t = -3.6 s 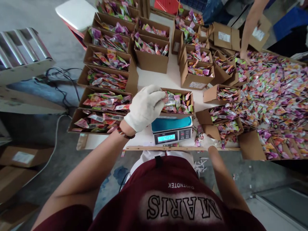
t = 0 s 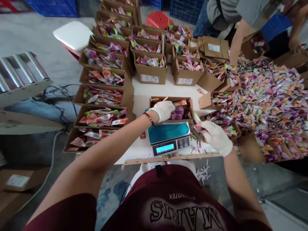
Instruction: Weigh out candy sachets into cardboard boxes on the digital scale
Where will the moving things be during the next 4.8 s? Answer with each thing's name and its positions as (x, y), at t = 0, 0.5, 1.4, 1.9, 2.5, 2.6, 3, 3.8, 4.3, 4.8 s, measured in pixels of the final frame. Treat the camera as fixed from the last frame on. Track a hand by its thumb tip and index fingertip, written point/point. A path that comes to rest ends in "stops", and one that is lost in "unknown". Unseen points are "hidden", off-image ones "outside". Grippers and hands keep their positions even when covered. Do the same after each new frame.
cardboard box of candy sachets: (172, 110) (172, 110) (172, 110) (172, 110) (168, 112) (166, 110) (150, 82) (150, 71) stops
cardboard box of candy sachets: (188, 71) (188, 71) (188, 71) (188, 71) (188, 71) (188, 71) (187, 69) (173, 93) (166, 108) (166, 108)
left hand: (169, 113)/(171, 114) (132, 117)/(135, 116) (162, 107)/(163, 108) (149, 109)/(151, 109) (170, 123)/(171, 123) (167, 118)/(169, 121) (155, 88)/(155, 90) (152, 74)/(152, 73) (133, 110)/(135, 106) (156, 106)/(157, 105)
right hand: (201, 131)/(194, 129) (197, 119)/(194, 116) (206, 143)/(203, 143) (216, 107)/(215, 101) (224, 108)/(220, 107) (223, 105)/(218, 104) (197, 80)/(196, 73) (180, 111)/(178, 113) (197, 125)/(197, 122) (191, 141)/(194, 140)

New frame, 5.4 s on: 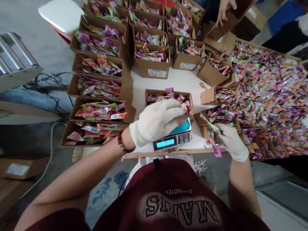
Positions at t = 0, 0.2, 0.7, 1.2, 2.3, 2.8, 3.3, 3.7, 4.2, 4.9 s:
cardboard box of candy sachets: (169, 103) (169, 103) (169, 103) (168, 105) (148, 70) (149, 70) (150, 73) stops
cardboard box of candy sachets: (189, 54) (189, 54) (189, 54) (189, 54) (184, 46) (189, 63) (172, 113) (174, 113) (175, 108) (166, 129)
few candy sachets: (212, 133) (199, 126) (216, 145) hidden hidden hidden hidden hidden hidden hidden
left hand: (180, 116)/(182, 111) (177, 113)/(184, 109) (160, 99)/(163, 98) (170, 118)/(172, 110) (148, 74)/(152, 73) (149, 74)/(153, 72) (143, 95)/(145, 92) (139, 115)/(140, 113) (164, 120)/(163, 116) (152, 141)/(159, 141)
right hand: (216, 137)/(210, 135) (197, 125)/(191, 123) (209, 137)/(206, 140) (180, 138)/(178, 137) (191, 62)/(191, 58) (197, 89)/(198, 93) (191, 129)/(189, 123) (191, 141)/(193, 138) (204, 128)/(202, 126) (171, 86)/(173, 83)

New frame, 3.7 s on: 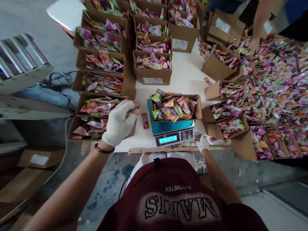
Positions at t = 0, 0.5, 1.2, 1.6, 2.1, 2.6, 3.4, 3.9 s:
cardboard box of candy sachets: (175, 108) (176, 103) (167, 124) (167, 113) (168, 112) (168, 107) (167, 110) (170, 109)
left hand: (138, 110)/(140, 108) (164, 116)/(163, 111) (152, 136)/(160, 136) (155, 128)/(164, 126) (157, 125)/(164, 125) (149, 125)/(153, 123) (156, 129)/(157, 125) (146, 129)/(147, 127)
right hand: (194, 138)/(197, 135) (207, 125)/(205, 122) (173, 80)/(175, 77) (164, 83)/(167, 83) unknown

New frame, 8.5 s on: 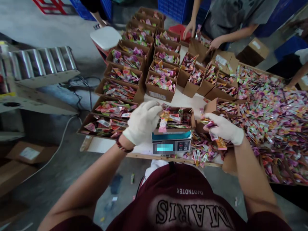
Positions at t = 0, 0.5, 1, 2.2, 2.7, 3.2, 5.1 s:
left hand: (159, 114)/(162, 111) (151, 126)/(158, 126) (172, 124)/(174, 124) (164, 123)/(165, 123) (151, 127)/(152, 128) (145, 129)/(146, 130) (155, 123)/(157, 119)
right hand: (206, 129)/(200, 121) (200, 148)/(201, 145) (186, 130)/(187, 123) unknown

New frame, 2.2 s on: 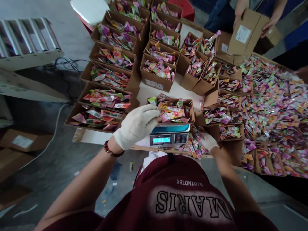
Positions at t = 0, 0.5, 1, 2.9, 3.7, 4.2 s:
cardboard box of candy sachets: (172, 112) (172, 112) (172, 112) (169, 111) (153, 80) (152, 59)
left hand: (160, 118)/(162, 118) (145, 122)/(147, 122) (138, 124)/(141, 124) (150, 118)/(153, 113) unknown

